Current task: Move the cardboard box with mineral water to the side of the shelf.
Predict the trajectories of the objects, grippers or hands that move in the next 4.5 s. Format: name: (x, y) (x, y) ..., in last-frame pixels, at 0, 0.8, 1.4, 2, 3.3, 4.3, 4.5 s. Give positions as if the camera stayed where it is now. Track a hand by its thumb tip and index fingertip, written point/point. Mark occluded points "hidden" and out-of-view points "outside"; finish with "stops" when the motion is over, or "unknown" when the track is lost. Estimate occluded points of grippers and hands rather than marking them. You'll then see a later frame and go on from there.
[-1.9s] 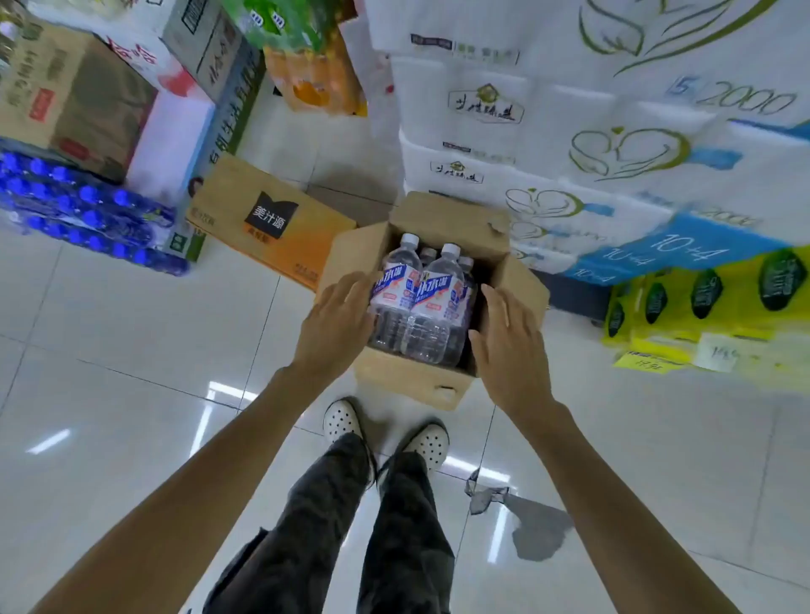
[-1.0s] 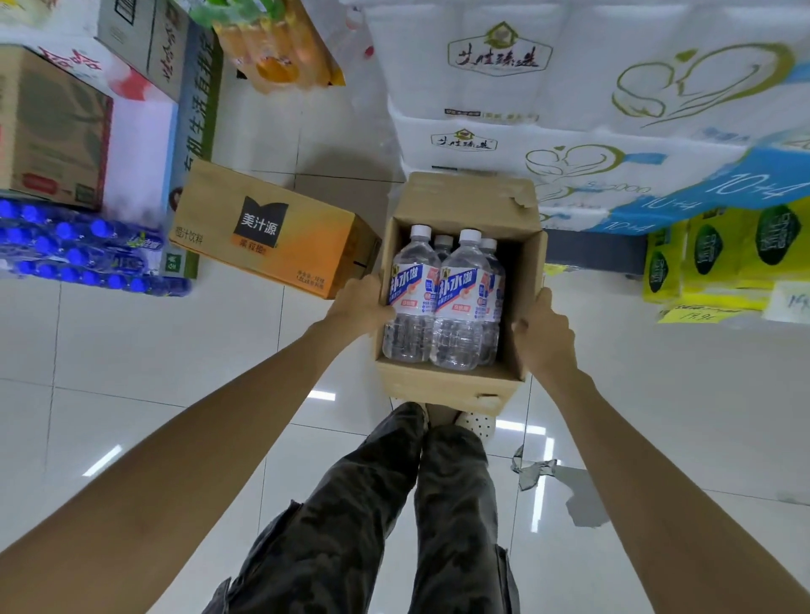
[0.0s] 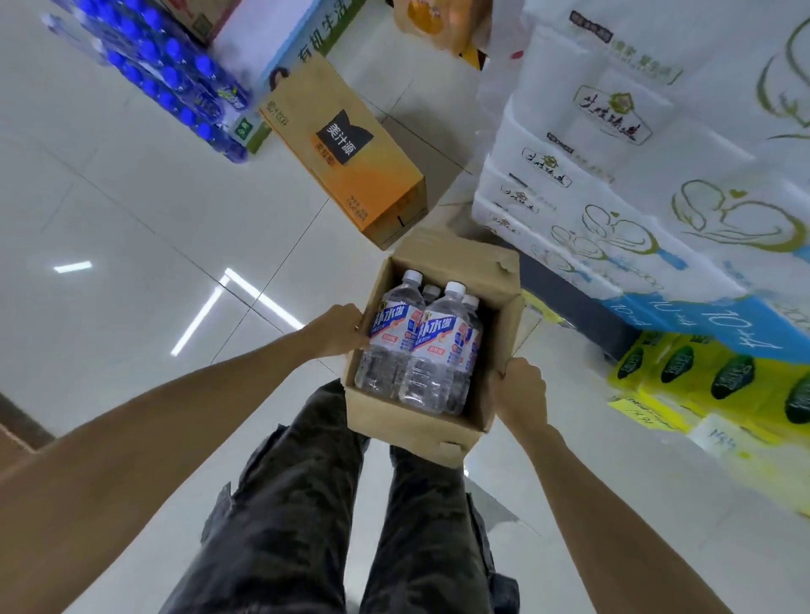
open cardboard box: (430, 348) (258, 391) outside outside outside outside outside
water bottle with blue label: (392, 335) (212, 409) outside outside outside outside outside
water bottle with blue label: (434, 348) (264, 388) outside outside outside outside outside
left hand: (377, 339)/(367, 335) (198, 426)/(204, 418) outside outside outside outside outside
right hand: (505, 367)/(502, 379) (325, 368)/(341, 371) (47, 397)/(56, 406) outside outside outside outside

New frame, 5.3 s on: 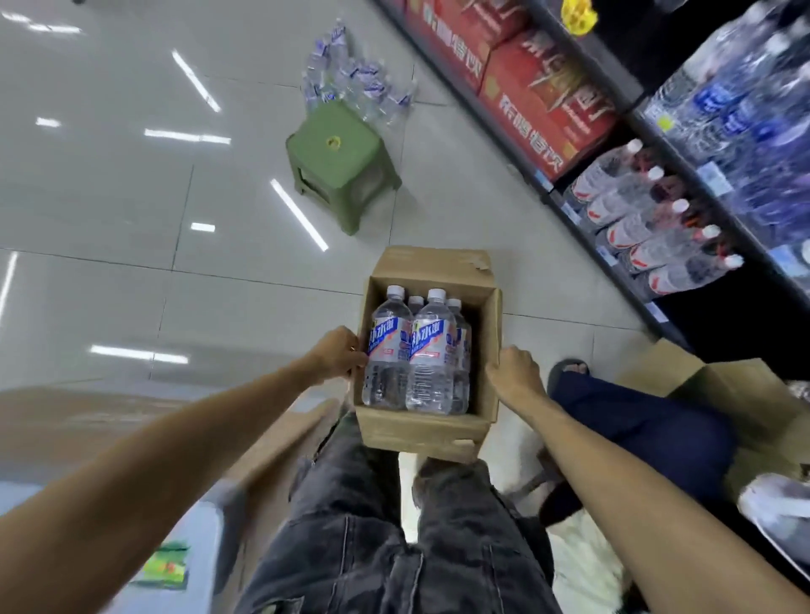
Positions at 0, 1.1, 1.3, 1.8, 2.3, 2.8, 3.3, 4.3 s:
open cardboard box: (428, 354) (494, 27) (503, 61) (543, 137) (555, 147) (529, 147) (509, 158) (478, 142)
water bottle with blue label: (389, 347) (454, 60) (471, 72) (516, 134) (540, 143) (523, 144) (507, 159) (498, 156)
water bottle with blue label: (433, 352) (480, 87) (488, 104) (520, 167) (532, 169) (515, 169) (500, 181) (491, 177)
left hand: (362, 362)/(359, 365) (437, 53)/(429, 46) (452, 63)/(449, 59) (504, 123)/(503, 114) (532, 129)/(531, 125) (515, 132)/(516, 126) (502, 146)/(500, 143) (496, 147)/(496, 145)
right hand: (499, 364)/(499, 373) (511, 130)/(511, 147) (507, 150)/(503, 158) (527, 211)/(515, 218) (522, 206)/(509, 210) (507, 202)/(498, 200) (489, 210)/(483, 212) (481, 204)/(476, 205)

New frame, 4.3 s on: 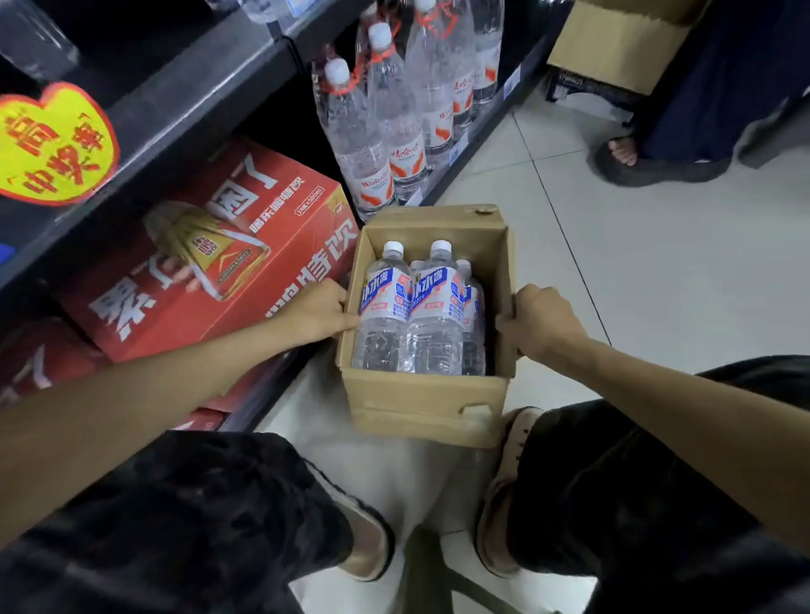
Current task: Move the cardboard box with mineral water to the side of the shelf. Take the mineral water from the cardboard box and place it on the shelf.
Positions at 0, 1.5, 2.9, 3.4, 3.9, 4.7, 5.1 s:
open cardboard box: (430, 329) (438, 281) stops
water bottle with blue label: (383, 310) (402, 303) (114, 39) (79, 146) (43, 183) (25, 156) (19, 142)
water bottle with blue label: (435, 310) (456, 302) (243, 4) (140, 44) (103, 119) (72, 108) (65, 95)
left hand: (361, 323)/(352, 324) (422, 282)/(402, 241) unknown
right hand: (505, 312)/(513, 323) (435, 270)/(472, 237) unknown

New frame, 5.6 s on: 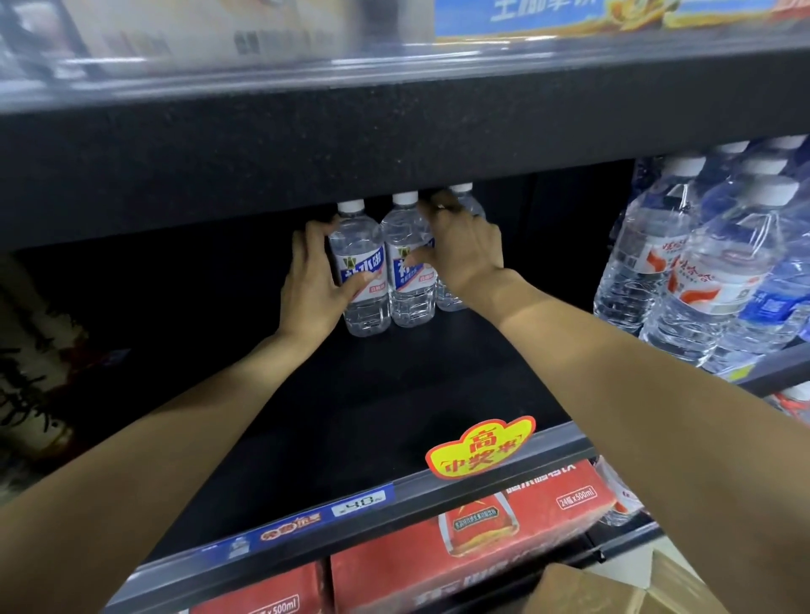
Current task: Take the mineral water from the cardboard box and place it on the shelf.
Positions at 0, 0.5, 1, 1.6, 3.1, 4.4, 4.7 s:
water bottle with blue label: (361, 270) (365, 264) (365, 270) (260, 332) stops
water bottle with blue label: (410, 261) (408, 261) (408, 260) (410, 236) stops
left hand: (374, 273)/(335, 229) (376, 268)/(335, 222) (361, 287)/(335, 220) (552, 421)/(568, 383) outside outside outside
right hand: (416, 247)/(422, 206) (414, 247)/(429, 212) (440, 270)/(436, 216) (690, 484)/(701, 444) outside outside outside

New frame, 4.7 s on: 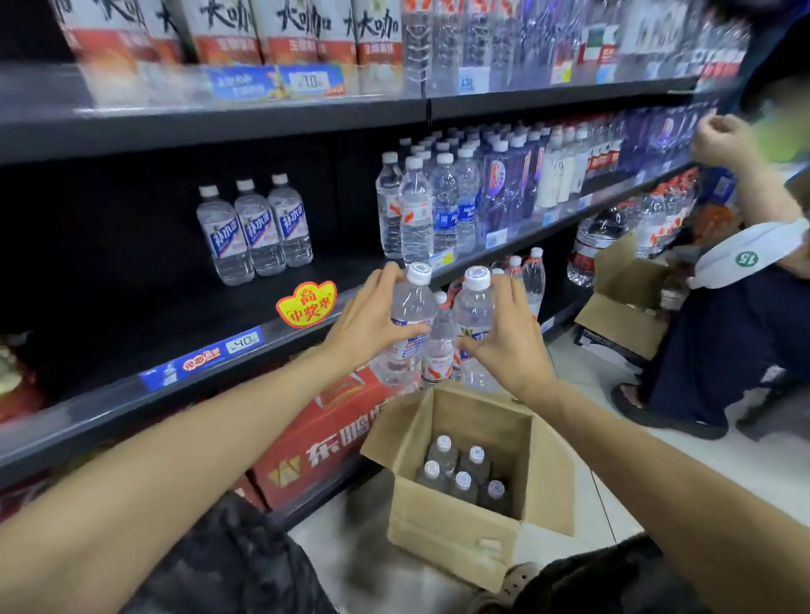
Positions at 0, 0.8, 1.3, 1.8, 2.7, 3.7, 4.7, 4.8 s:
water bottle with blue label: (408, 325) (211, 247) (144, 279) (155, 273) (134, 262) (150, 254) stops
water bottle with blue label: (476, 327) (258, 225) (198, 247) (212, 259) (175, 250) (185, 243) stops
left hand: (433, 329)/(404, 290) (236, 263)/(209, 216) (167, 272)/(117, 245) (164, 296)/(122, 242) (162, 264)/(96, 236) (172, 256)/(111, 229) (215, 240)/(216, 211) (248, 240)/(250, 215)
right hand: (456, 339)/(479, 284) (274, 263)/(255, 191) (202, 274)/(184, 210) (197, 269)/(216, 213) (159, 262)/(173, 210) (203, 231)/(157, 188) (295, 248)/(292, 223) (320, 252)/(317, 225)

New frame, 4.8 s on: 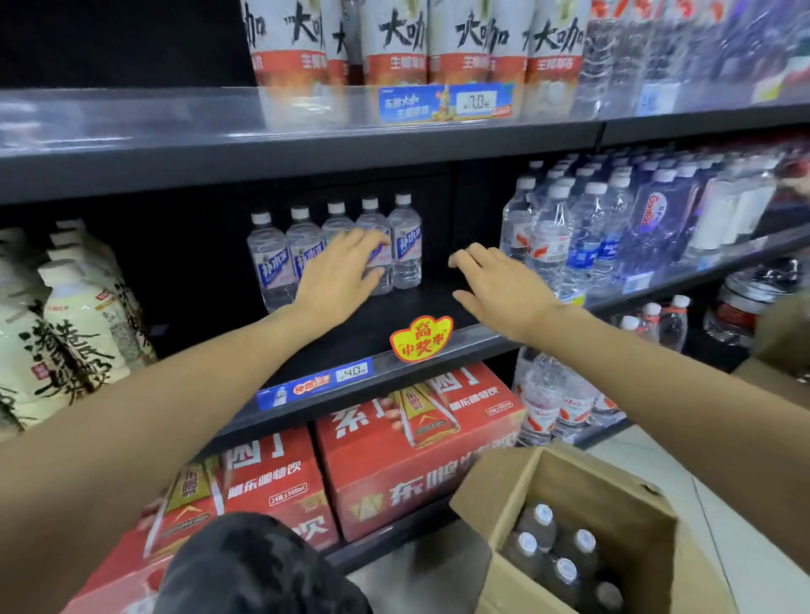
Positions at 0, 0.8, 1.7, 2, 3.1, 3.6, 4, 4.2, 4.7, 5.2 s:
water bottle with blue label: (538, 528) (538, 528) (544, 536) (542, 535) (552, 534) (557, 442) (493, 344) (464, 278) (399, 268) (385, 283)
water bottle with blue label: (580, 553) (580, 553) (582, 560) (581, 561) (605, 567) (635, 476) (611, 325) (559, 274) (472, 258) (449, 278)
left hand: (379, 269)/(384, 243) (579, 428)/(593, 410) (528, 538)/(557, 522) (529, 539)/(556, 519) (545, 502)/(556, 490) (575, 401)/(579, 395) (488, 321)/(510, 290) (456, 263)/(466, 228) (389, 266)/(403, 242) (393, 267)/(393, 246)
right hand: (454, 291)/(454, 260) (643, 460)/(639, 430) (563, 578)/(554, 549) (566, 566)/(557, 556) (603, 519)/(605, 499) (657, 422)/(658, 402) (633, 315)/(637, 269) (588, 261)/(586, 227) (494, 256)/(488, 226) (455, 251)/(453, 232)

